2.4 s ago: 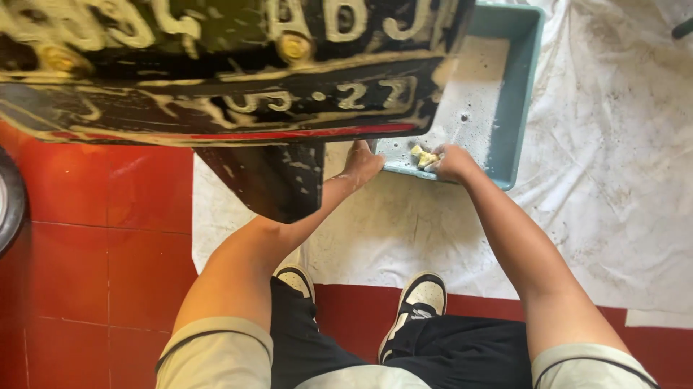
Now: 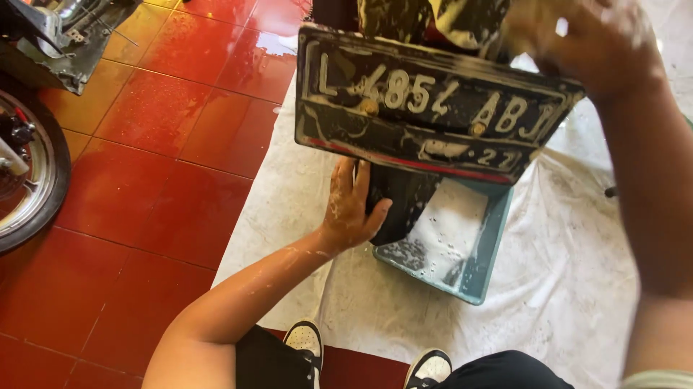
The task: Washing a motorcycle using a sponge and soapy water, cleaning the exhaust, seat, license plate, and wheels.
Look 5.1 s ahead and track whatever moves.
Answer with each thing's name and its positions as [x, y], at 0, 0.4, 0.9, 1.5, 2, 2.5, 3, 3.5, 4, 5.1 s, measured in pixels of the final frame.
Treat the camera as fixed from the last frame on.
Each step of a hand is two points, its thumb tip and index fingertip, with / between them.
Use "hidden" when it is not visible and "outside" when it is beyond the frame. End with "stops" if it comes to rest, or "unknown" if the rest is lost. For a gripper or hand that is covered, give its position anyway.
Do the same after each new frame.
yellow sponge: hidden [519, 44] [440, 187] [441, 186] [396, 171] [368, 176] [394, 206] [404, 218] [365, 84] [492, 128]
left hand: [387, 201]/[365, 157] [395, 207]/[382, 165] [378, 196]/[356, 159] [378, 182]/[380, 163] [360, 177]/[378, 171] [350, 180]/[363, 155] [361, 186]/[357, 156] [372, 198]/[358, 161] [319, 161]/[315, 144] [399, 215]/[411, 209]

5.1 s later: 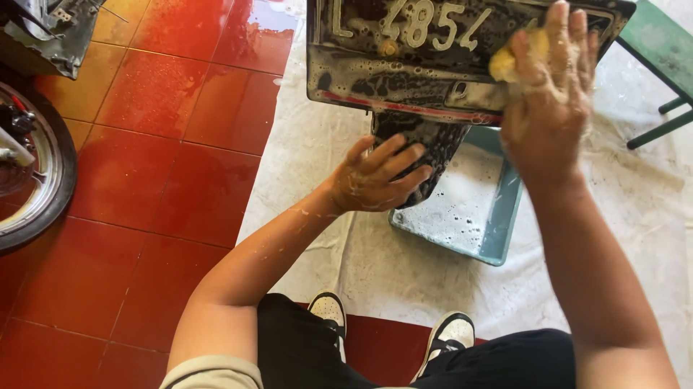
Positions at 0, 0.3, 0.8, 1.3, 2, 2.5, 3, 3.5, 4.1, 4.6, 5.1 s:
yellow sponge: [518, 58] [436, 92] [283, 92] outside [399, 71] [406, 145] [443, 170] [478, 194] [434, 211] [466, 173] outside
left hand: [415, 170]/[429, 161] [421, 182]/[424, 146] [292, 103]/[273, 89] outside [363, 93]/[372, 86] [390, 157]/[394, 157] [428, 178]/[432, 182] [464, 208]/[479, 196] [425, 246]/[412, 227] [479, 236]/[492, 211] unknown
right hand: [514, 57]/[505, 28] [430, 87]/[429, 82] [355, 173]/[362, 138] [391, 181]/[382, 169] [386, 186]/[374, 172] [422, 188]/[422, 181] [454, 179]/[456, 178] [476, 200]/[468, 185] [438, 210]/[437, 204] [474, 172]/[467, 167] outside

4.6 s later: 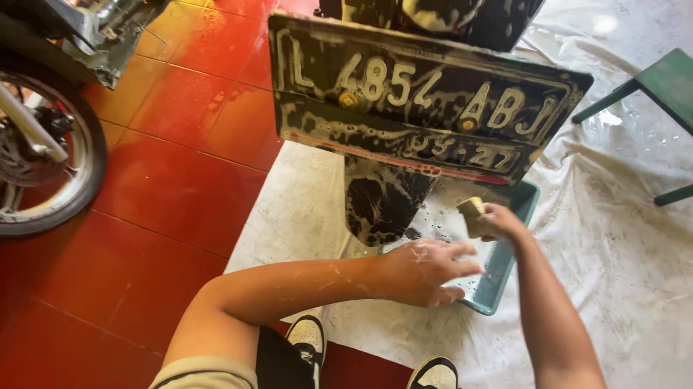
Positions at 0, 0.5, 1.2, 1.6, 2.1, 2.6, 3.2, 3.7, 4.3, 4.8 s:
yellow sponge: [473, 216] outside hidden hidden hidden hidden outside outside outside outside
right hand: [481, 216]/[475, 210] outside outside outside unknown

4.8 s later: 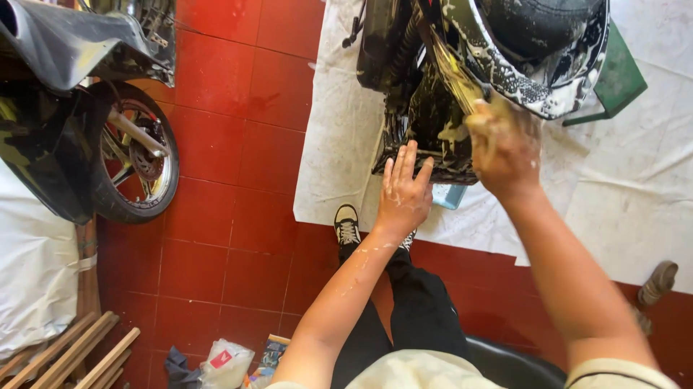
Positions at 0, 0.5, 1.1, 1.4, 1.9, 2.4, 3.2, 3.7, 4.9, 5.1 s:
yellow sponge: [496, 115] [629, 132] [599, 65] [610, 16] outside outside [544, 64] outside [635, 109] [680, 145]
left hand: [427, 185]/[432, 159] [514, 156]/[519, 118] [564, 66]/[542, 71] [567, 38]/[534, 56] [566, 47]/[532, 63] [570, 13]/[530, 50] outside outside [556, 84]/[536, 47] [589, 120]/[572, 97]
right hand: [472, 129]/[473, 128] [611, 125]/[635, 105] [595, 62]/[590, 52] [607, 11]/[603, 3] outside [607, 6]/outside [510, 96]/[508, 68] [405, 3]/outside [666, 106]/[684, 84] outside

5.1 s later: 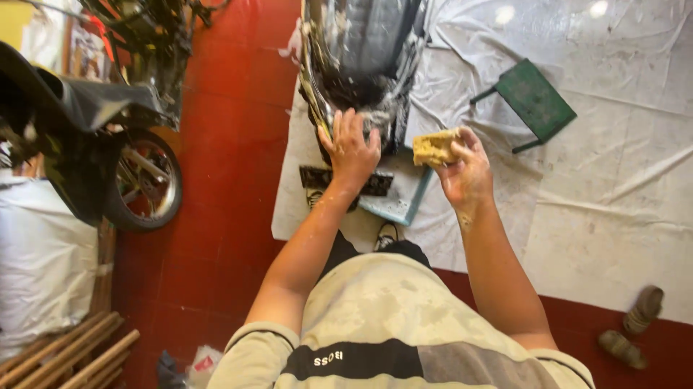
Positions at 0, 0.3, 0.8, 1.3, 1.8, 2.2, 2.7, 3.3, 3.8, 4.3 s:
yellow sponge: [437, 148] [425, 179] [379, 236] [365, 239] [417, 129] [468, 46] [384, 98] [379, 100] [377, 100] [382, 101]
left hand: [375, 135]/[366, 121] [406, 182]/[401, 173] [372, 244]/[367, 223] [351, 237]/[346, 214] [387, 136]/[369, 118] [392, 126]/[379, 108] [380, 138]/[374, 106] [398, 154]/[368, 122] [388, 157]/[367, 122] [395, 156]/[372, 125]
right hand: [455, 145]/[463, 132] [443, 174]/[450, 160] [381, 249]/[393, 220] [370, 253]/[375, 226] [427, 143]/[426, 126] [476, 53]/[474, 36] [396, 112]/[380, 98] [388, 112]/[378, 96] [391, 112]/[380, 98] [396, 113]/[384, 100]

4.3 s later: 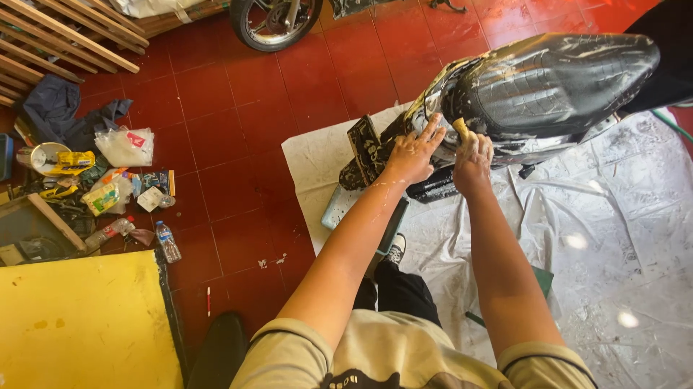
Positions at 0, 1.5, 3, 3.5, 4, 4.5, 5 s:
yellow sponge: [465, 132] [462, 130] [336, 188] [316, 181] [306, 169] [301, 151] [310, 118]
left hand: [426, 166]/[442, 131] [345, 168]/[340, 155] [269, 189]/[269, 183] [251, 176]/[252, 169] [239, 167]/[241, 160] [239, 140]/[241, 135] [270, 96]/[272, 94]
right hand: [461, 149]/[466, 133] [466, 149]/[464, 130] [341, 184]/[341, 180] [321, 180]/[323, 175] [311, 168]/[314, 164] [308, 148]/[310, 145] [317, 114]/[319, 111]

